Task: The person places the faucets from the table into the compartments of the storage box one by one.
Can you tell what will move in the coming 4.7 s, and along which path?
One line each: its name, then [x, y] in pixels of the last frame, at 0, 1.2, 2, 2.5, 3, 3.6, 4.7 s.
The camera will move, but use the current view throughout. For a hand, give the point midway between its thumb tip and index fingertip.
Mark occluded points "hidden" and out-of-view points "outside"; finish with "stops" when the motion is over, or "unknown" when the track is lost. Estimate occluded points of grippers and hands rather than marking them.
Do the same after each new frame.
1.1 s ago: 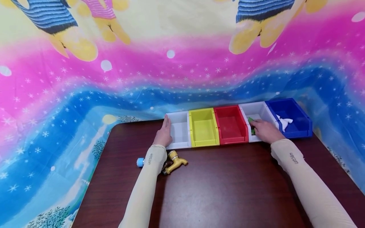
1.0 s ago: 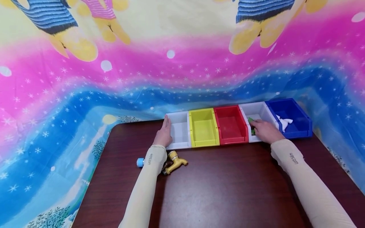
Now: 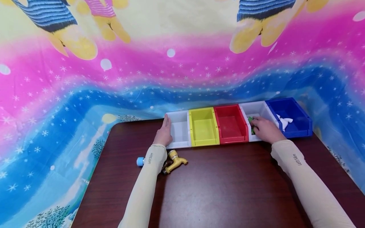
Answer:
yellow faucet: [176, 161] [176, 161] [175, 161] [180, 160] [189, 159] stops
right hand: [254, 126] [201, 129] [178, 158] [183, 154] [192, 154] [182, 161] [185, 163]

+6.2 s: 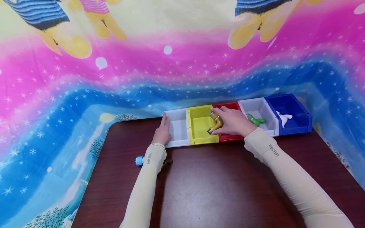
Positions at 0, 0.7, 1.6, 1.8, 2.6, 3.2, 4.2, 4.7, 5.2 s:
yellow faucet: [218, 122] [229, 116] [230, 119] [229, 120] [228, 123] stops
right hand: [213, 124] [224, 117] [225, 120] [224, 121] [223, 124] [223, 124] [223, 124] [223, 120] [223, 121]

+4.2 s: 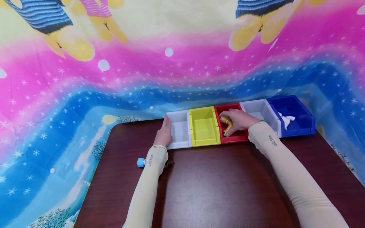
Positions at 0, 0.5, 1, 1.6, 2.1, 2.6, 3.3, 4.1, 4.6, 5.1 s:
right hand: [224, 126] [224, 122] [224, 122] [224, 124] [224, 123] [224, 122] [225, 123] [228, 119] [269, 101] [273, 105]

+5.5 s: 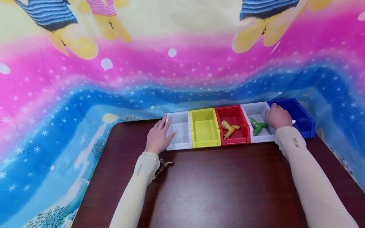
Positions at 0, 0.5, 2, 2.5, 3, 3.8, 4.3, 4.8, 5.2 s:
dark brown faucet: [163, 167] [165, 164] [186, 140] [199, 129] [205, 123] [206, 124] stops
left hand: [174, 126] [170, 159] [192, 143] [205, 131] [211, 125] [211, 128] stops

